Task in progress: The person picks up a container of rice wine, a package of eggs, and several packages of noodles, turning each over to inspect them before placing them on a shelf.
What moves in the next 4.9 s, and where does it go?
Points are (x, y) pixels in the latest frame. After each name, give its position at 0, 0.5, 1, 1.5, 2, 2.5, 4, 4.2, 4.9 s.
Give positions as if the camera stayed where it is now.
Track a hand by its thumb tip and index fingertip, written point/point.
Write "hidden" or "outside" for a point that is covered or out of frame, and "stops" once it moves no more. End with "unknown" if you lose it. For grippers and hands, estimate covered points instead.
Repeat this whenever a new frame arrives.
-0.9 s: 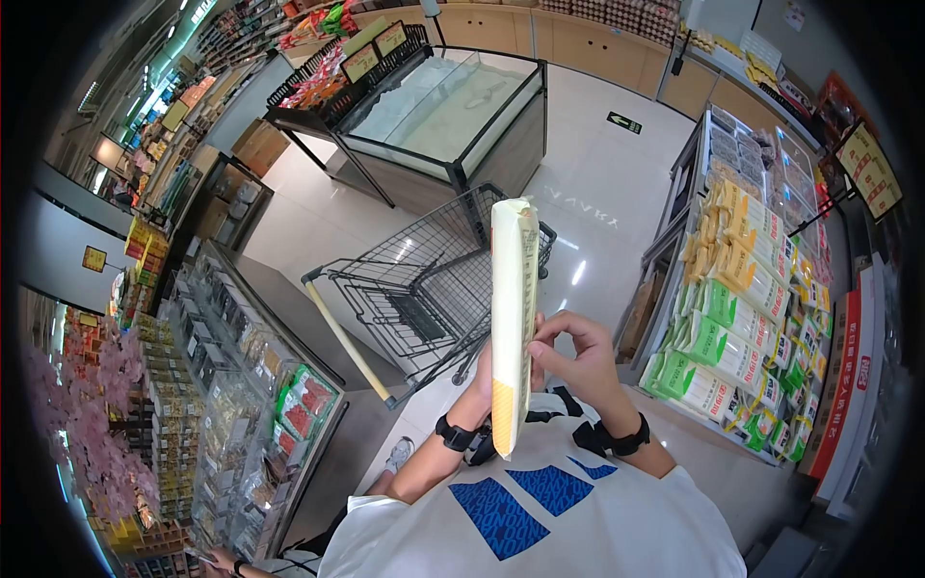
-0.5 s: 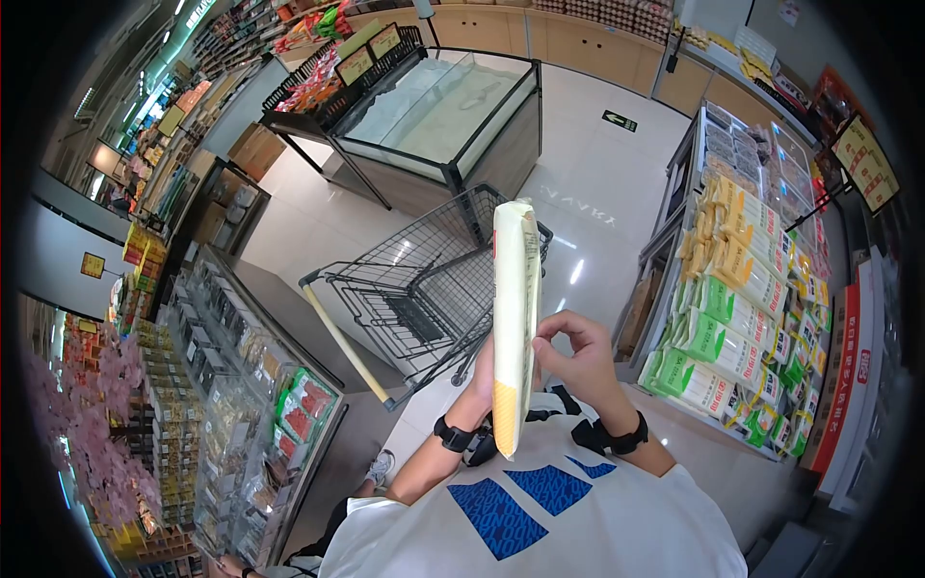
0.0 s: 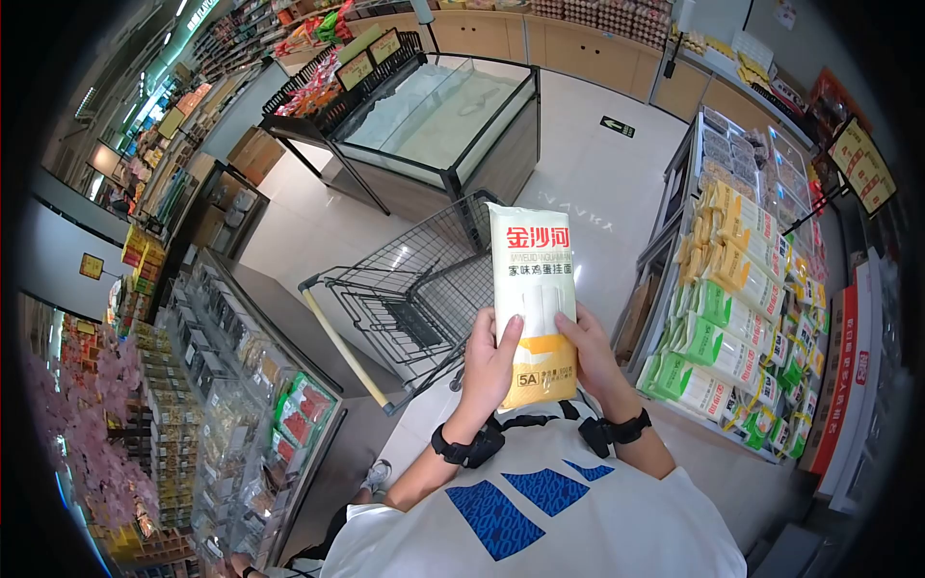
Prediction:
white and yellow noodle package: (533, 303) (468, 315) (528, 295) (574, 326) (615, 277) (685, 243) (728, 163) (743, 180) (750, 208)
left hand: (511, 316)/(514, 323) (473, 315)/(520, 311) (494, 315)/(499, 310) (567, 336)/(549, 326) (603, 298)/(585, 262) (635, 264)/(643, 235) (700, 149)/(705, 147) (717, 158)/(723, 159) (729, 180)/(735, 182)
right hand: (566, 309)/(547, 299) (535, 398)/(514, 373) (533, 348)/(536, 307) (593, 329)/(598, 311) (631, 308)/(629, 277) (690, 220)/(661, 206) (739, 161)/(737, 168) (751, 178)/(751, 184) (750, 224)/(764, 246)

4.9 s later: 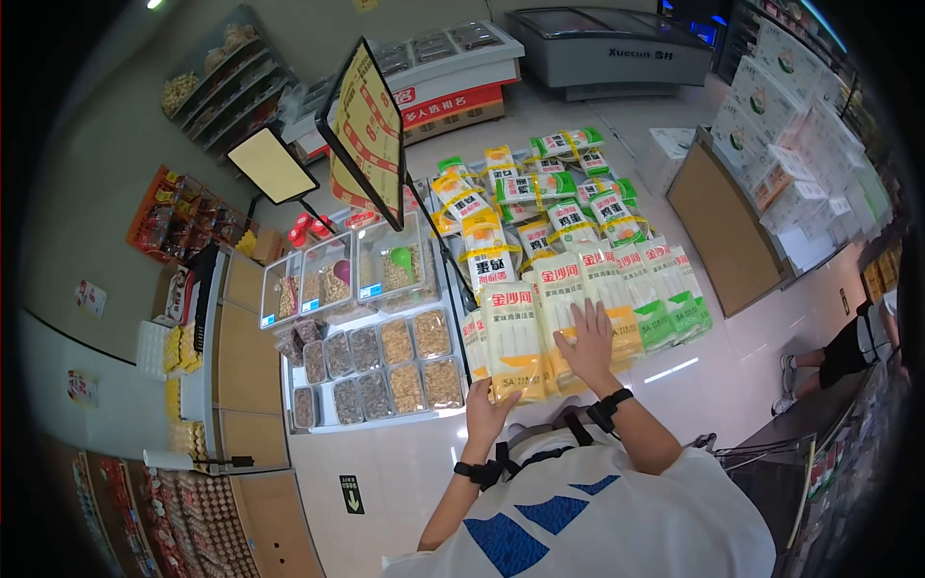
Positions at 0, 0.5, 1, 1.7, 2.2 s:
left hand: (518, 393)/(499, 381) (535, 385)/(500, 360) (556, 355)/(541, 325) (555, 356)/(540, 325) (543, 377)/(540, 342)
right hand: (559, 336)/(578, 304) (558, 337)/(573, 306) (573, 329)/(583, 297) (602, 320)/(620, 290) (570, 506)/(573, 495)

